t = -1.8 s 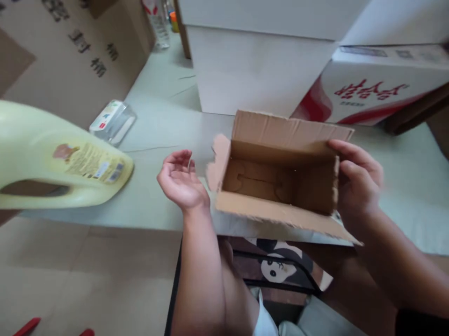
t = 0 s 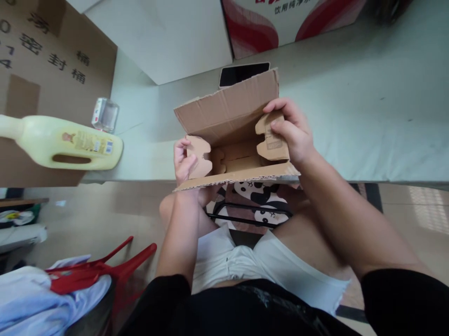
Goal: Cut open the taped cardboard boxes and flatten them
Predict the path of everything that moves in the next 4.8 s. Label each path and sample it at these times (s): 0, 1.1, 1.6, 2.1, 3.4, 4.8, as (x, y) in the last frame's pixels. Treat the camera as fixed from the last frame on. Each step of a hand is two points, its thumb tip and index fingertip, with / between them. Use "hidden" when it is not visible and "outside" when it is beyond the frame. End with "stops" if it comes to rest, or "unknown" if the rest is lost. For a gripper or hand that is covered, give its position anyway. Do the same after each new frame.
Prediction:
small brown cardboard box: (235, 140) (236, 156) (236, 147) (235, 146) (225, 132) (228, 130)
white utility knife: hidden hidden hidden hidden (274, 116) (271, 127)
left hand: (196, 155)/(188, 145) (161, 196)/(194, 150) (195, 163)/(185, 145) (189, 162)/(195, 151) (194, 155)/(194, 152) unknown
right hand: (267, 122)/(265, 114) (273, 127)/(269, 126) (272, 126)/(269, 125) (271, 123)/(268, 112) (252, 152)/(246, 146) (274, 138)/(272, 126)

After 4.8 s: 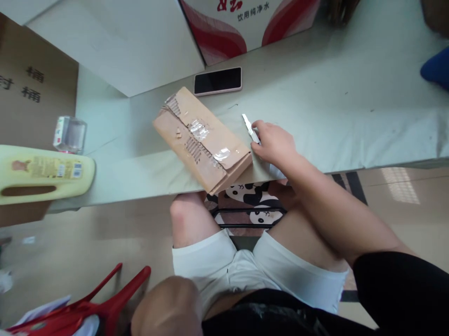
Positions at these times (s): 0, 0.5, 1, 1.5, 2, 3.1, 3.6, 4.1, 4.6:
small brown cardboard box: (203, 140) (203, 140) (203, 140) (203, 140) (203, 140) (203, 140) (203, 140) (204, 139) (216, 133)
white utility knife: (251, 131) (250, 129) (251, 130) (249, 134) (254, 128) (250, 116) (248, 117) (250, 116) (288, 86)
right hand: (256, 141)/(252, 129) (255, 141)/(251, 130) (256, 141)/(252, 129) (258, 143)/(254, 127) (258, 138)/(255, 123) (257, 126)/(249, 119) (254, 129)/(247, 121) (256, 132)/(249, 116) (274, 112)/(276, 98)

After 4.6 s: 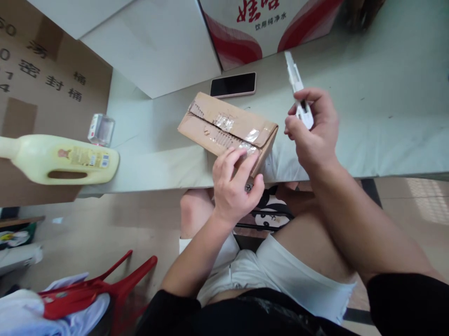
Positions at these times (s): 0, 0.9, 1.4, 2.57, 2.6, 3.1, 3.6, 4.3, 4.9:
small brown cardboard box: (228, 133) (213, 130) (214, 129) (213, 134) (214, 134) (210, 145) (207, 145) (203, 144) (202, 144)
white utility knife: (298, 91) (266, 146) (262, 150) (288, 154) (291, 149) (286, 111) (272, 121) stops
left hand: (255, 174)/(254, 154) (246, 164)/(234, 142) (243, 163)/(234, 140) (235, 172)/(232, 150) (234, 173)/(232, 150) (224, 183)/(227, 164) unknown
right hand: (283, 115)/(287, 101) (265, 149)/(258, 155) (267, 163)/(258, 171) (305, 158)/(298, 175) (316, 150)/(305, 169) (276, 127)/(268, 119) (258, 145)/(256, 138) (252, 148)/(248, 143) (252, 149)/(248, 145)

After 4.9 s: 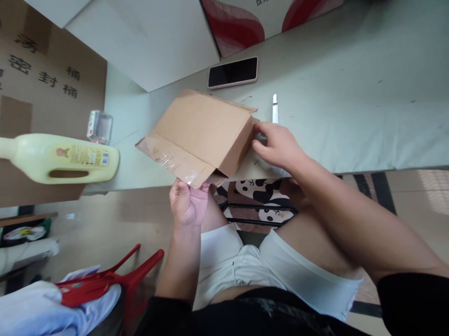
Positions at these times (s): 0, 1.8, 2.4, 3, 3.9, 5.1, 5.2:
small brown cardboard box: (200, 138) (206, 136) (215, 142) (212, 158) (214, 110) (213, 90) (212, 95)
left hand: (181, 182)/(190, 177) (175, 170)/(180, 162) (179, 165)/(177, 160) (162, 163)/(171, 156) (156, 134)/(173, 126) (164, 106)/(174, 104) (164, 106)/(174, 103)
right hand: (255, 143)/(250, 138) (242, 146)/(245, 121) (252, 133)/(258, 147) (251, 136)/(249, 137) (263, 119)/(261, 116) (232, 129)/(249, 135) (228, 131)/(245, 139)

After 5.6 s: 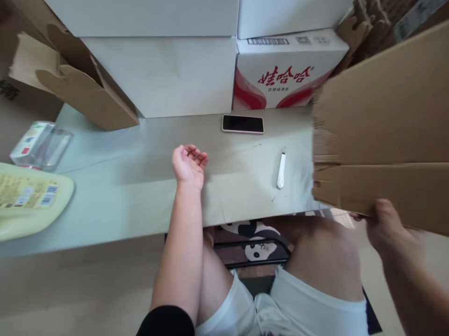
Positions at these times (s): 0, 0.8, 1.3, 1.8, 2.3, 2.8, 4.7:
right hand: (354, 195)/(353, 201) (331, 169)/(331, 158) (334, 286)/(326, 266) outside (335, 251)/(344, 229) unknown

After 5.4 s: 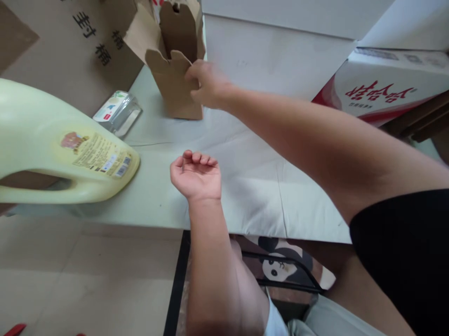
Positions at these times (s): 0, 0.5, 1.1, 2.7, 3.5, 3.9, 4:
brown cardboard box with notched flaps: (175, 73) (284, 163) (293, 170) (274, 129) (312, 167) (265, 187) (264, 191)
left hand: (181, 156)/(187, 156) (195, 150)/(204, 147) (280, 143)/(307, 148) (278, 146)/(270, 139) unknown
right hand: (196, 94)/(187, 87) (366, 182)/(366, 184) (383, 190)/(413, 171) (413, 199)/(357, 173) (437, 195)/(384, 171) (392, 208)/(356, 180) (390, 205)/(348, 182)

